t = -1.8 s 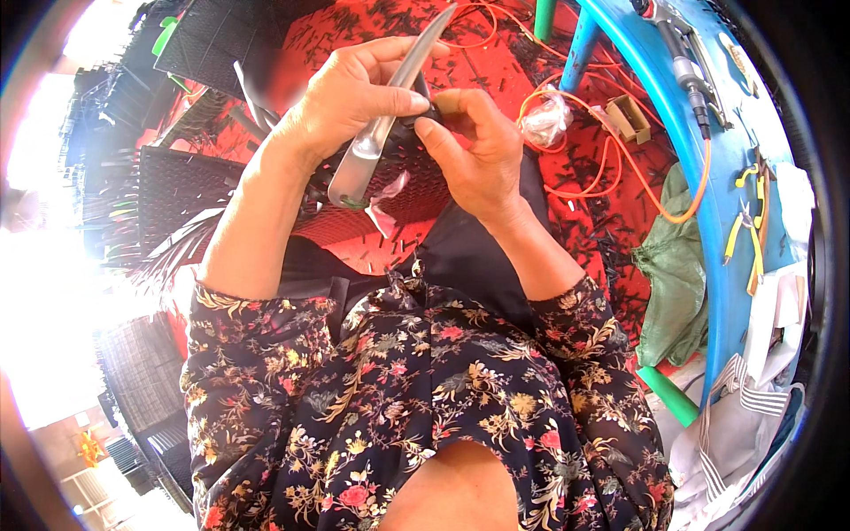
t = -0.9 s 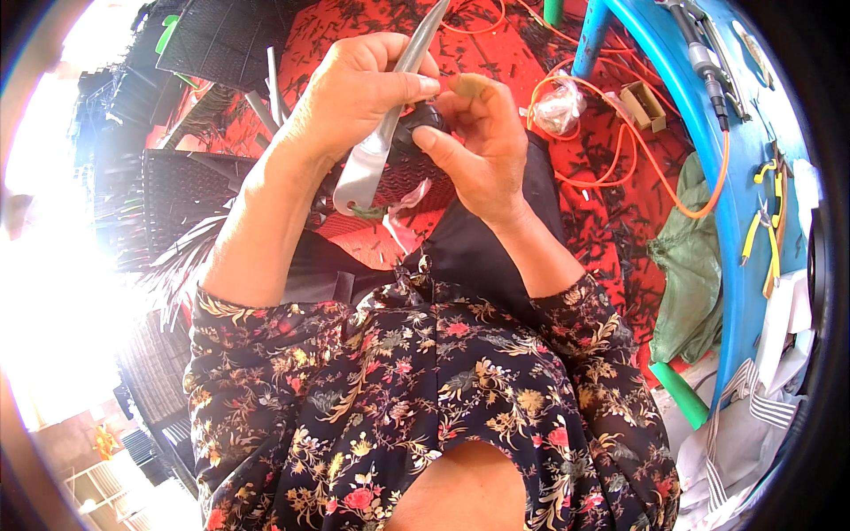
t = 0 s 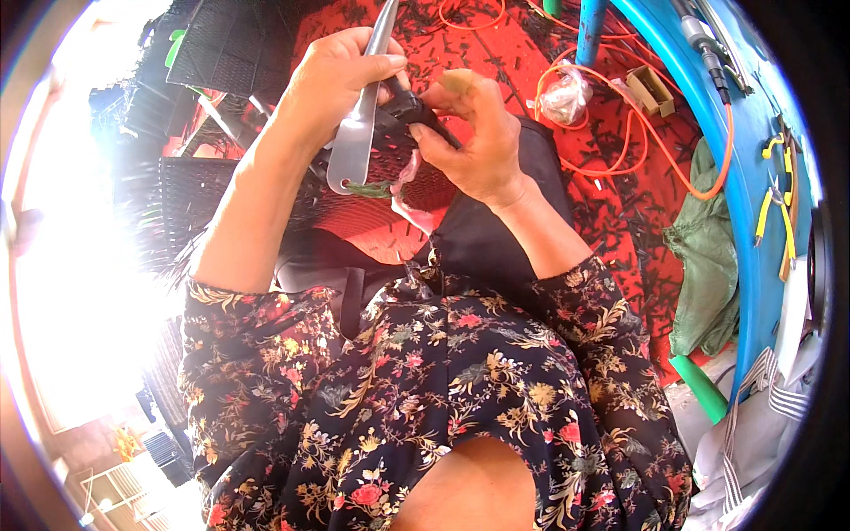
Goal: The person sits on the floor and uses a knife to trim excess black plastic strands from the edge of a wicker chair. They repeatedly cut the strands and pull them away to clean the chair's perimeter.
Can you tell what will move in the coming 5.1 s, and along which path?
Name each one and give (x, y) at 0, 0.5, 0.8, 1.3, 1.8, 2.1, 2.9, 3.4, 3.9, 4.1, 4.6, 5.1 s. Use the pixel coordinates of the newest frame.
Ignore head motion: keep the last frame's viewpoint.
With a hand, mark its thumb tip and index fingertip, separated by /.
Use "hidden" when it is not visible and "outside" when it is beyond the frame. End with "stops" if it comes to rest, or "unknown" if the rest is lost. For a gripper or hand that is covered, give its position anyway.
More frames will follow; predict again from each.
silver metal knife with ribbon: (365, 93) (357, 103) (352, 94) (339, 89) (340, 77) (348, 85) (364, 95) (376, 91) (383, 94) (372, 108) (333, 137) (329, 148)
black wicker chair piece: (319, 186) (325, 175) (322, 174) (317, 173) (310, 164) (305, 168) (293, 189) (293, 189) (301, 191) (296, 195) (291, 211) (282, 220)
left hand: (398, 59)/(402, 58) (392, 98)/(386, 90) (390, 93)/(375, 86) (382, 81)/(373, 67) (383, 66)/(374, 55) (396, 73)/(382, 67) (401, 60)/(392, 68) (414, 69)/(404, 73) (421, 76)/(407, 80) (412, 90)/(403, 91) (378, 136)/(338, 147) (377, 150)/(336, 162)
right hand: (414, 125)/(443, 77) (413, 112)/(437, 67) (398, 115)/(422, 70) (397, 106)/(398, 83) (396, 101)/(403, 66) (410, 86)/(426, 47) (433, 84)/(438, 48) (499, 95)/(496, 76) (498, 92)/(486, 72) (468, 113)/(463, 78) (428, 162)/(421, 113) (430, 179)/(421, 126)

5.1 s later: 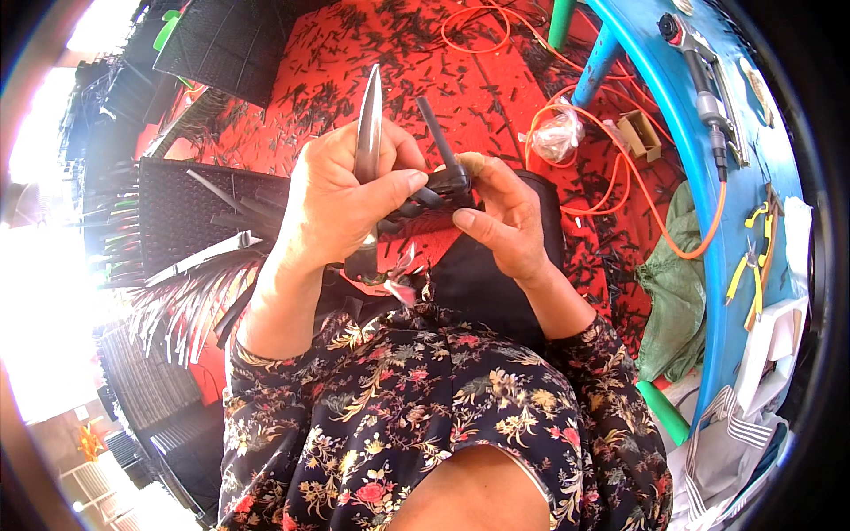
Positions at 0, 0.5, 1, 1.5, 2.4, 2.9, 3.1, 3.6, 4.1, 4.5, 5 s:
silver metal knife with ribbon: (367, 173) (374, 167) (389, 158) (386, 146) (378, 141) (295, 177) (316, 168) (316, 172) (305, 165) (278, 221) (347, 373)
black wicker chair piece: (305, 236) (304, 238) (298, 233) (293, 224) (295, 215) (246, 233) (259, 230) (284, 218) (300, 221) stops
left hand: (413, 182)/(375, 189) (417, 176)/(379, 182) (432, 159)/(419, 160) (433, 143)/(395, 154) (419, 144)/(414, 137) (335, 190)/(295, 191) (355, 179)/(317, 176) (358, 181)/(332, 177) (332, 133)/(339, 148) (326, 228)/(339, 233) (411, 378)/(387, 344)
right hand: (455, 216)/(450, 161) (457, 210)/(456, 157) (490, 182)/(470, 142) (503, 159)/(479, 130) (430, 173)/(428, 151) (362, 212)/(372, 188) (372, 197)/(380, 177) (413, 158)/(384, 140) (426, 145)/(405, 135) (409, 234)/(413, 210) (382, 340)/(370, 314)

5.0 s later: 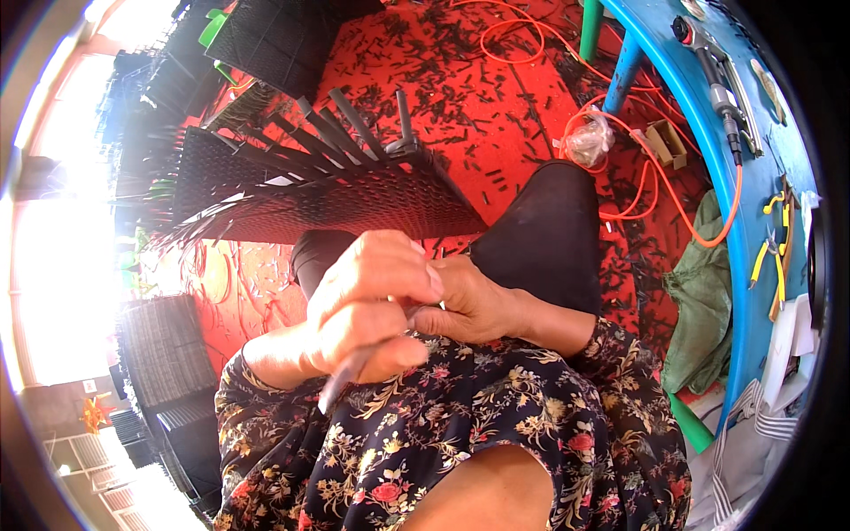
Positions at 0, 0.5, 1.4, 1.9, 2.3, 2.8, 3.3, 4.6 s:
silver metal knife with ribbon: (363, 352) (380, 338) (391, 331) (393, 330) (401, 318) (477, 90) (425, 92) (465, 87)
black wicker chair piece: (325, 192) (325, 192) (325, 192) (325, 192) (325, 192) (325, 192) (309, 187) (297, 200)
left hand: (428, 354)/(405, 318) (443, 351)/(431, 303) (447, 337)/(437, 300) (449, 337)/(438, 300) (455, 335)/(447, 279) (420, 170)/(393, 123) (397, 200)/(388, 167) (413, 196)/(414, 164)
right hand: (403, 325)/(391, 298) (404, 312)/(398, 291) (407, 308)/(399, 292) (407, 309)/(399, 293) (413, 297)/(403, 286) (455, 116)/(453, 121) (390, 120)/(406, 107) (436, 118)/(449, 105)

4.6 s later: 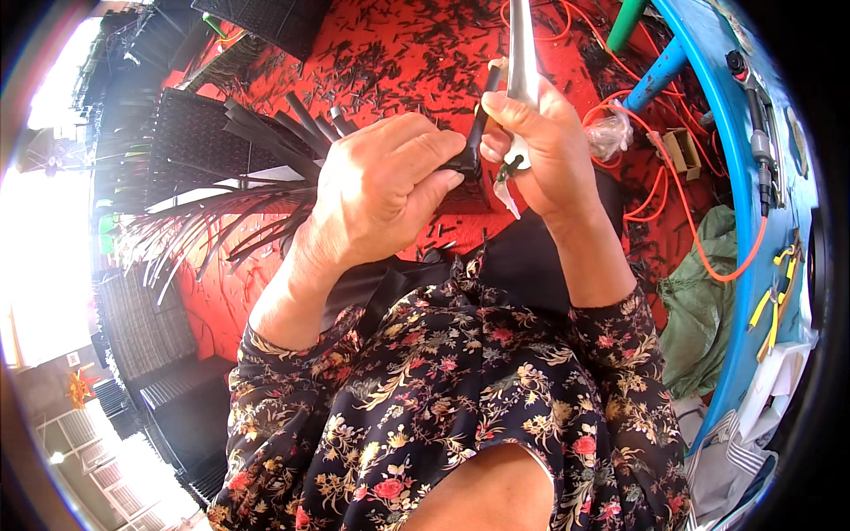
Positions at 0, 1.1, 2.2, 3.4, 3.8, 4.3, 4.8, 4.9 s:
silver metal knife with ribbon: (523, 69) (514, 92) (508, 58) (551, 68) (550, 71) (502, 68) (480, 63) (481, 60)
black wicker chair piece: (325, 179) (314, 172) (294, 180) (304, 189) (311, 183) (308, 186) (301, 183) (302, 182)
left hand: (448, 179)/(456, 144) (432, 148)/(440, 130) (432, 110)/(447, 100) (438, 81)/(455, 64) (444, 76)/(461, 61) (449, 78)/(465, 61) (465, 77)/(475, 38) (468, 79)/(480, 42)
right hand: (487, 96)/(499, 83) (491, 138)/(483, 113) (473, 109)/(481, 72) (522, 97)/(522, 74) (521, 107)/(528, 83) (478, 115)/(507, 74) (487, 122)/(517, 80) (487, 113)/(516, 70)

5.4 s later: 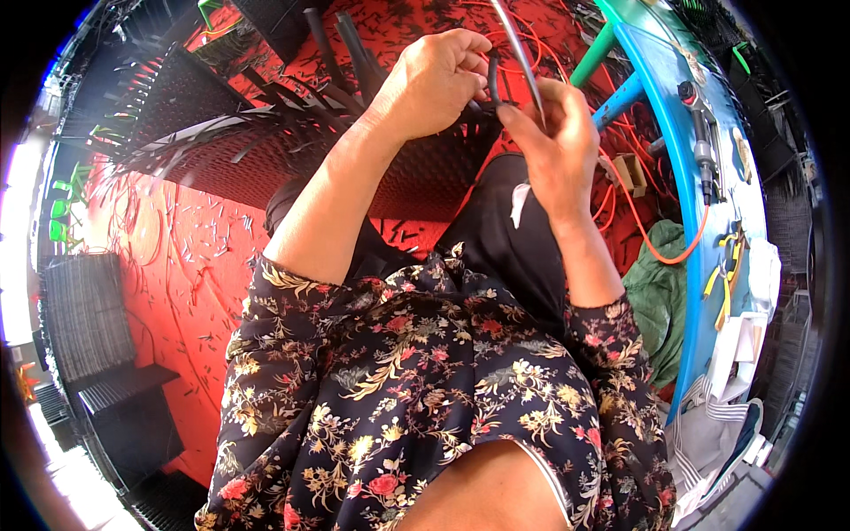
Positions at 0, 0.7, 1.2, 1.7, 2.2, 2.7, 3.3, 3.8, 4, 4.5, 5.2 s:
silver metal knife with ribbon: (525, 64) (523, 71) (551, 82) (570, 90) (569, 94) (529, 90) (522, 90) (501, 81) (494, 75) (486, 81) (460, 79)
black wicker chair piece: (316, 146) (317, 150) (333, 151) (333, 151) (331, 144) (347, 150) (376, 146) (365, 144) (360, 142) (352, 138) (338, 154)
left hand: (475, 74)/(486, 47) (483, 72)/(498, 43) (478, 64)/(489, 41) (476, 65)/(489, 53) (494, 96)/(499, 89) (491, 108)/(490, 87) (478, 111)/(496, 82) (476, 110)/(479, 85) (467, 106)/(468, 76) (459, 101)/(458, 72) (475, 119)/(485, 107)
right hand: (506, 114)/(530, 91) (507, 104)/(522, 89) (526, 92)/(533, 75) (541, 118)/(547, 84) (540, 126)/(545, 90) (511, 113)/(516, 80) (505, 118)/(504, 77) (487, 110)/(483, 68) (481, 109)/(477, 75) (487, 128)/(505, 92) (489, 133)/(502, 88)

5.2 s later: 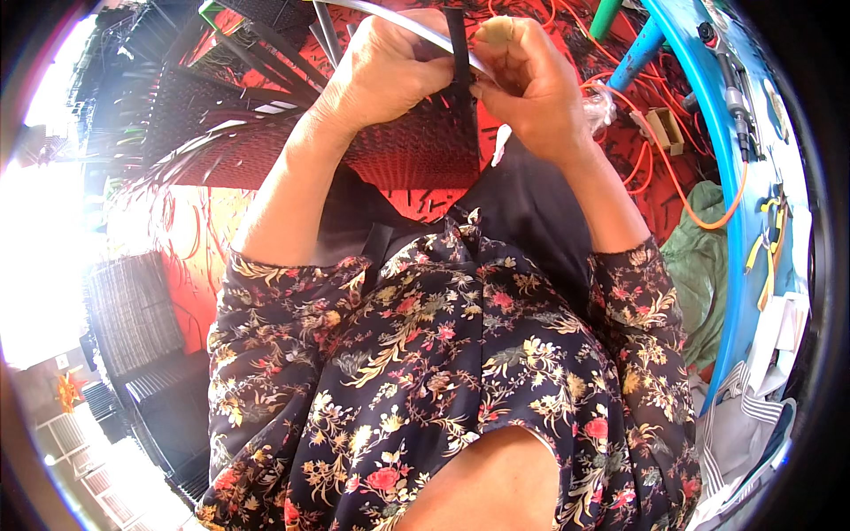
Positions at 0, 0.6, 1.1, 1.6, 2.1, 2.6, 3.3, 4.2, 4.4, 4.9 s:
silver metal knife with ribbon: (432, 36) (483, 33) (468, 31) (478, 30) (493, 46) (519, 54) (502, 112) (494, 105) (492, 105) (480, 130)
black wicker chair piece: (316, 133) (323, 130) (330, 122) (329, 119) (323, 113) (325, 71) (308, 58) (319, 57) stops
left hand: (452, 74)/(460, 59) (440, 75)/(460, 56) (427, 78)/(443, 63) (426, 74)/(442, 51) (427, 60)/(447, 40) (458, 9)/outside outside outside stops
right hand: (477, 87)/(479, 36) (482, 73)/(488, 29) (476, 70)/(484, 32) (474, 69)/(481, 31) (481, 76)/(485, 49) (504, 71)/(508, 60) (497, 133)/(492, 121) (493, 128)/(484, 116) (492, 127)/(483, 115) (479, 148)/(471, 137)

